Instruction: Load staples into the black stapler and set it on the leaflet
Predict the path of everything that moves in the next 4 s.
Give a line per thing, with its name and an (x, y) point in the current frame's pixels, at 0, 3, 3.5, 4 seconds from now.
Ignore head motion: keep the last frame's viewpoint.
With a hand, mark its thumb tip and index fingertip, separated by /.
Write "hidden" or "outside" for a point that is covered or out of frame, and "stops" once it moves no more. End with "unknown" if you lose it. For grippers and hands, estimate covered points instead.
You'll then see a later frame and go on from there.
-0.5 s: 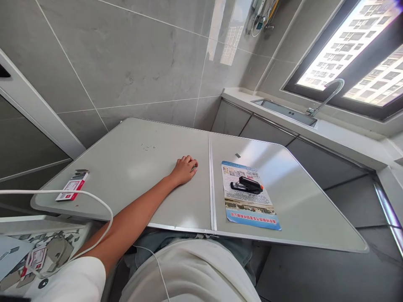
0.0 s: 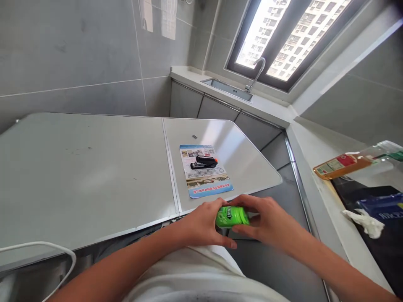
green flip-top gum bottle: (232, 217) (217, 228) (229, 220) (250, 206)
left hand: (238, 249)/(232, 211) (237, 255)/(228, 224) unknown

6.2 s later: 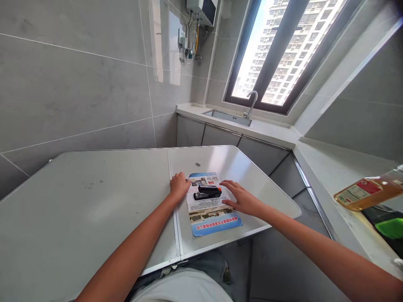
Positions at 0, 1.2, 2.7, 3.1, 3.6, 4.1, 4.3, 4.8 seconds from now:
black stapler with orange button: (208, 192) (169, 208) (132, 209) (132, 209) (132, 209) (128, 210) (129, 209) (134, 207)
blue and white printed leaflet: (211, 204) (171, 219) (128, 226) (126, 228) (128, 225) (128, 225) (128, 225) (136, 220)
short strip of staples: (198, 164) (198, 164) (170, 167) (129, 173) (132, 176) stops
left hand: (189, 179)/(186, 176) (148, 184)/(150, 184) (115, 189)/(118, 188) (114, 188)/(117, 188) (112, 190)/(119, 184) (112, 189)/(119, 185) (115, 188)/(119, 186) (125, 194)/(129, 192)
right hand: (225, 200)/(220, 184) (181, 211)/(176, 203) (173, 169)/(168, 168) (125, 176)/(128, 174) (156, 173)/(154, 174) (131, 215)/(129, 204) (133, 213)/(131, 203) (143, 211)/(138, 202)

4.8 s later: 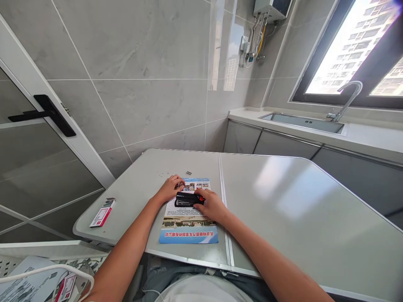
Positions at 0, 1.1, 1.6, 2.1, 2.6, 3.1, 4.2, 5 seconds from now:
black stapler with orange button: (189, 200) (185, 201) (185, 201) (185, 201) (185, 201) (185, 201) (186, 202) (201, 205)
blue and white printed leaflet: (190, 211) (185, 209) (184, 211) (185, 212) (184, 212) (183, 213) (183, 212) (201, 214)
left hand: (183, 186)/(185, 186) (173, 182)/(178, 181) (175, 182)/(179, 182) (177, 182)/(180, 182) (177, 183)/(179, 183) (177, 182)/(180, 183) (178, 181)/(180, 182) (190, 182)/(193, 183)
right hand: (197, 206)/(194, 196) (206, 200)/(207, 195) (211, 214)/(206, 217) (210, 234)/(207, 227) (208, 218)/(205, 209) (205, 214)/(202, 211) (206, 228)/(199, 227) (227, 234)/(219, 230)

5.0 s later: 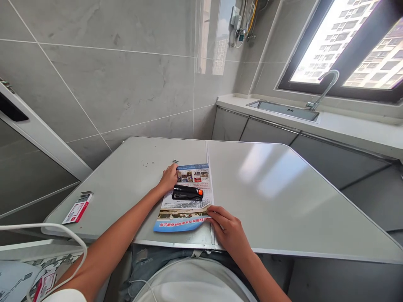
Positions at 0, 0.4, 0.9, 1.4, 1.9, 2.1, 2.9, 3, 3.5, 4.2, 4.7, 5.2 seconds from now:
black stapler with orange button: (188, 193) (203, 194) (208, 193) (209, 193) (209, 193) (209, 192) (208, 187) stops
blue and white printed leaflet: (186, 202) (202, 202) (208, 205) (209, 205) (211, 205) stops
left hand: (177, 171)/(180, 172) (190, 171)/(193, 172) (196, 172)/(199, 170) (191, 179)/(195, 177) (194, 184)/(199, 178) (194, 185)/(199, 178) (194, 181)/(201, 176) (193, 181)/(200, 177) (201, 196)/(203, 188) (200, 195)/(200, 184) (199, 195)/(199, 186) (199, 195)/(197, 186)
right hand: (212, 218)/(204, 215) (229, 221)/(222, 217) (241, 229)/(225, 219) (251, 231)/(227, 228) (235, 208)/(228, 211) (219, 191)/(218, 186) (211, 191)/(210, 182) (215, 187)/(215, 183) (222, 181)/(225, 189) (224, 182)/(236, 186) stops

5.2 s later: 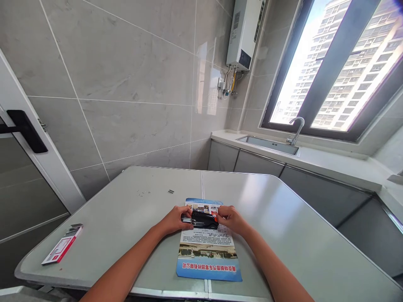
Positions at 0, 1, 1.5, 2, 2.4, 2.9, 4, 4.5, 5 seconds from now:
black stapler with orange button: (204, 220) (205, 213) (201, 220) (209, 210) (206, 223) (199, 225) (205, 225) stops
short strip of staples: (171, 191) (171, 191) (171, 191) (171, 191) (171, 191) (171, 191) (171, 191) (172, 196) (173, 201)
short strip of staples: hidden hidden hidden hidden hidden hidden (217, 192) (229, 201) (230, 199)
left hand: (193, 229)/(192, 219) (192, 218)/(194, 208) (188, 220)/(194, 214) (183, 202)/(184, 201) (185, 204)/(189, 199) (191, 216)/(197, 209) (181, 198)/(186, 194) (174, 203)/(179, 197) (169, 203)/(177, 199)
right hand: (215, 216)/(228, 219) (213, 216)/(203, 211) (207, 223)/(198, 222) (211, 215)/(208, 208) (205, 230)/(204, 219) (198, 236)/(190, 226) (220, 205)/(215, 195) (233, 206)/(228, 203) (233, 206)/(229, 202)

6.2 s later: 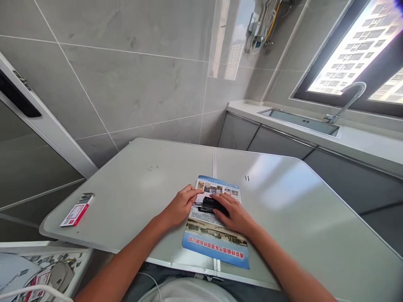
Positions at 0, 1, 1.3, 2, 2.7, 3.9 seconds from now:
black stapler with orange button: (213, 206) (216, 218) stops
left hand: (197, 195)/(206, 192) (199, 196)/(199, 198) (200, 200)/(201, 199) (198, 203)/(202, 203) (200, 203)/(205, 202) (193, 204)/(202, 205)

